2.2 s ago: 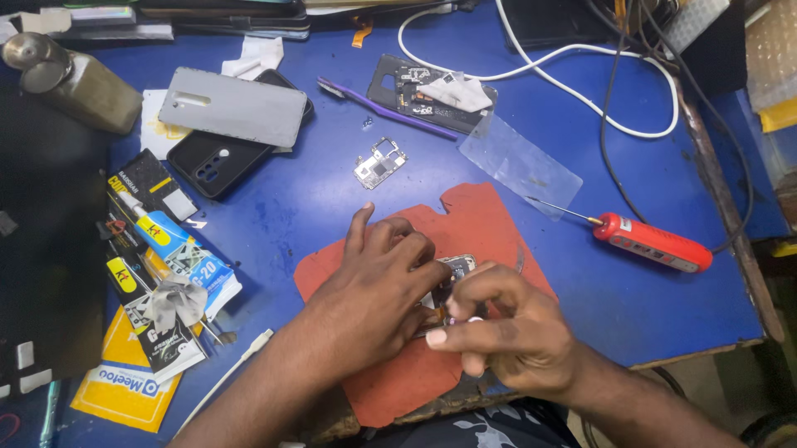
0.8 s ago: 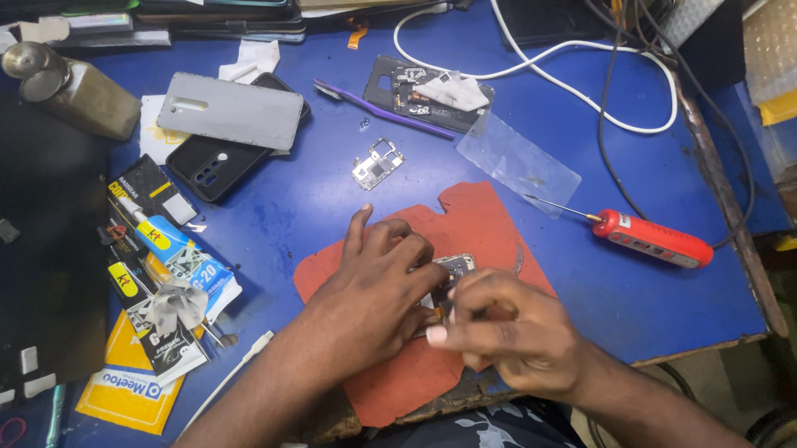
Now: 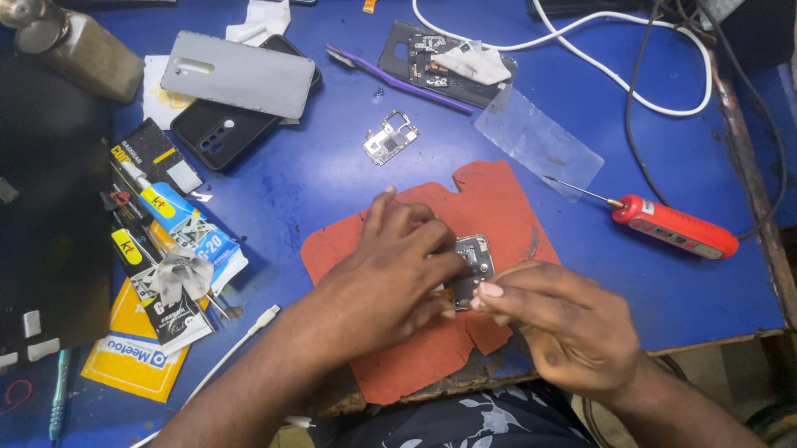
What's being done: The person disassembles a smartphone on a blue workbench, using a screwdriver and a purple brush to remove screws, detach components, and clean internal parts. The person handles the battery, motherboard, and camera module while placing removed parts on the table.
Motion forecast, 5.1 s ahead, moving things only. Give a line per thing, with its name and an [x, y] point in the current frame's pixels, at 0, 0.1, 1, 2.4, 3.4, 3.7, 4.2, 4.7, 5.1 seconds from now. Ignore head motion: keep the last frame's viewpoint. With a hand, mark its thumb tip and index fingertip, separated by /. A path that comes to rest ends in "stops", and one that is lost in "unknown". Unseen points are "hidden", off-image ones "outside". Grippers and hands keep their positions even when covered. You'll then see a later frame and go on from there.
small purple screwdriver: [477, 300] [482, 296] [486, 306] [488, 287] [485, 308] [484, 290] [495, 290] [518, 293] [516, 286]
left hand: [446, 313]/[461, 267] [452, 315]/[463, 293] [394, 232]/[392, 222] [434, 292]/[454, 264] [431, 290]/[450, 268] [435, 291]/[454, 267] [437, 301]/[454, 268] [461, 292]/[466, 272] [398, 230]/[396, 217]
right hand: [513, 309]/[494, 287] [522, 306]/[504, 286] [494, 322]/[470, 324] [525, 317]/[479, 302] [527, 329]/[479, 324] [521, 320]/[486, 306] [521, 312]/[484, 297] [550, 290]/[558, 261] [540, 284]/[535, 252]

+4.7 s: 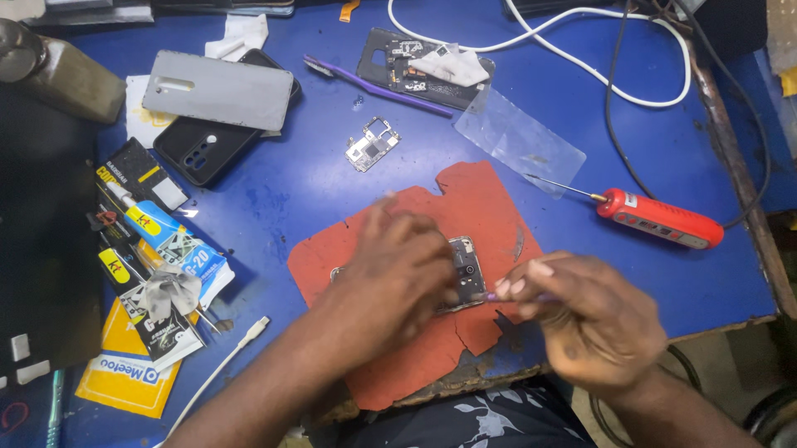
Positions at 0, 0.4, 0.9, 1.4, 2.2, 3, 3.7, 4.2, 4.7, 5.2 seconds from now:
left hand: [447, 297]/[452, 277] [383, 238]/[380, 225] [400, 246]/[394, 230] [429, 307]/[439, 250] [424, 307]/[440, 255] [430, 310]/[443, 258] [430, 310]/[443, 260] [436, 309]/[447, 263] [433, 305]/[448, 264] [466, 329]/[469, 297]
right hand: [534, 293]/[537, 264] [526, 286]/[517, 255] [522, 295]/[500, 286] [519, 318]/[474, 318] [528, 316]/[484, 303] [525, 317]/[490, 321] [528, 316]/[482, 315] [528, 309]/[490, 301] [529, 318]/[496, 303] [518, 313]/[521, 294]

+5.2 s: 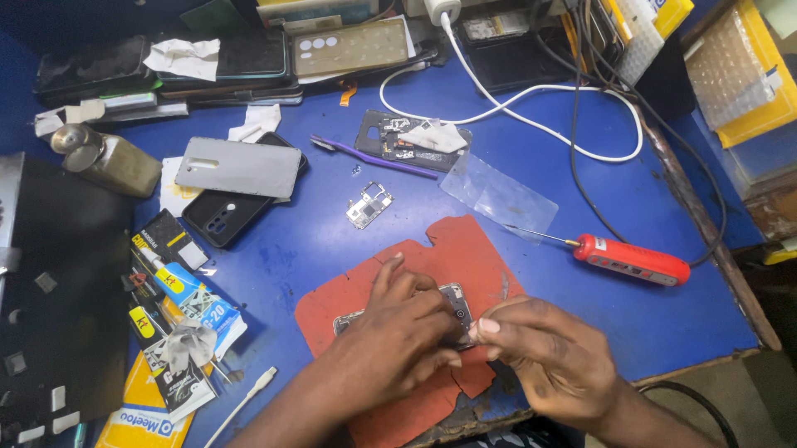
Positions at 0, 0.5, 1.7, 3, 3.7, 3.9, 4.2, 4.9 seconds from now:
small purple screwdriver: [473, 332] [496, 315] [502, 313] [455, 307] [468, 306] [461, 306] [470, 314] [461, 319]
left hand: [453, 366]/[454, 335] [384, 292]/[393, 282] [389, 295]/[390, 283] [402, 343]/[419, 295] [403, 343]/[420, 293] [404, 343]/[421, 294] [403, 342]/[420, 293] [403, 343]/[415, 297]
right hand: [497, 346]/[489, 323] [510, 321]/[522, 296] [502, 312]/[509, 283] [479, 338]/[452, 328] [486, 337]/[458, 321] [490, 334]/[458, 319] [496, 332]/[464, 323] [487, 340]/[458, 333]

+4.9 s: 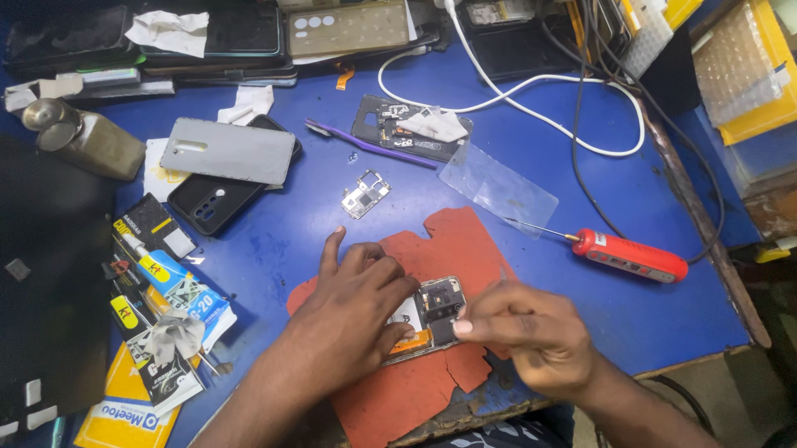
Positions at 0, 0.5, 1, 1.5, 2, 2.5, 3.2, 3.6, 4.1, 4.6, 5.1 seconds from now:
small purple screwdriver: [462, 312] [465, 312] [469, 312] [472, 312] [453, 299] [437, 288] [435, 297] [444, 289] hidden hidden hidden
left hand: [400, 335]/[413, 289] [403, 334]/[414, 290] [412, 328]/[414, 296] [413, 318]/[418, 294] [362, 281]/[364, 272] [390, 323]/[387, 289] [388, 324]/[389, 290] [390, 327]/[388, 291] [392, 333]/[387, 283] [393, 341]/[373, 283] [389, 343]/[371, 279]
right hand: [486, 333]/[461, 327] [500, 336]/[459, 327] [510, 330]/[462, 304] [499, 315]/[479, 293] [500, 284]/[471, 270] [444, 294]/[423, 289] [442, 308]/[425, 294] [447, 306]/[431, 292] [481, 325]/[441, 307] [481, 315]/[417, 317] [461, 314]/[411, 307]

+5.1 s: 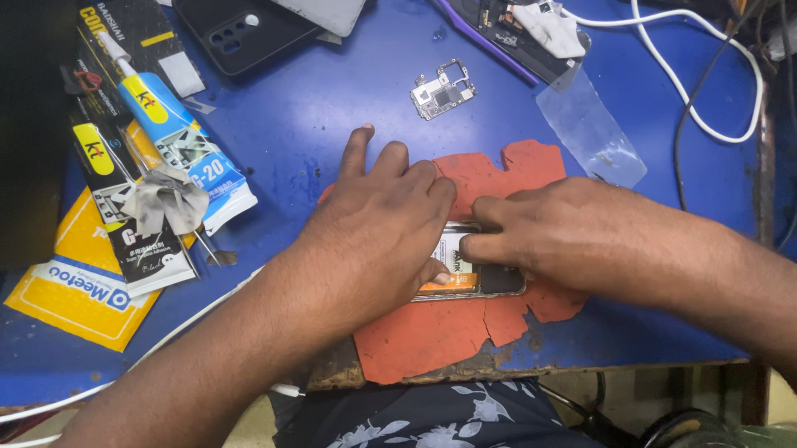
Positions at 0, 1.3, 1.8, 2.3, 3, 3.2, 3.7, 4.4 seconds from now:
opened smartphone: [450, 261] [455, 263] [453, 263] [457, 263] [457, 265] [460, 263] [465, 261] [469, 258]
black motherboard cover plate: [499, 274] [499, 274] [503, 265] [512, 280] [543, 259] [562, 265] stops
right hand: [528, 270]/[476, 246] [503, 184]/[494, 155] [552, 281]/[496, 254] [530, 272]/[491, 261] [565, 285]/[548, 276] [587, 283]/[579, 274] [601, 275]/[592, 266] [590, 285]/[593, 275]

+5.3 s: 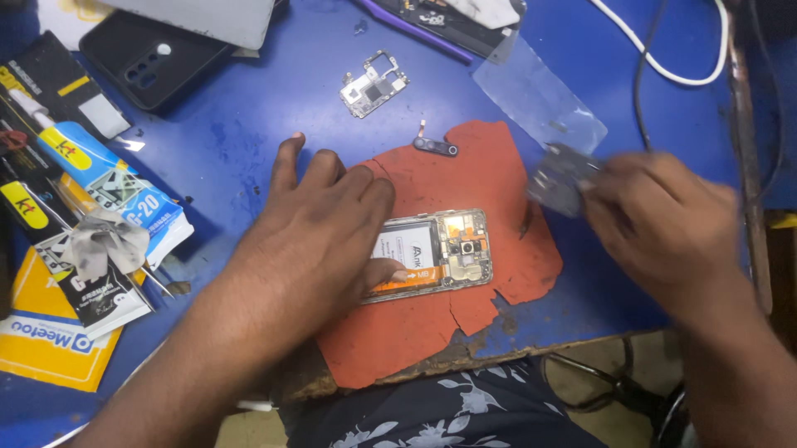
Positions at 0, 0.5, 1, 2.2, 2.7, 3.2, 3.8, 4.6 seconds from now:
black motherboard cover plate: [563, 179] [486, 136] stops
red-handled tool with thin metal shaft: [665, 200] [665, 200] [659, 203] [582, 292] [569, 299] [567, 297] [566, 300] [565, 306]
left hand: [390, 276]/[378, 204] [369, 269]/[364, 217] [384, 313]/[367, 240] [428, 325]/[402, 257] [431, 323]/[405, 258] [466, 311]/[487, 239] [462, 293]/[496, 222] [460, 290]/[492, 223]
right hand: [591, 192]/[607, 189] [512, 170]/[504, 139] [627, 223]/[651, 164] [540, 290]/[562, 244] [528, 306]/[562, 253] [536, 308]/[559, 251] [532, 312]/[557, 261] [533, 316]/[558, 265]

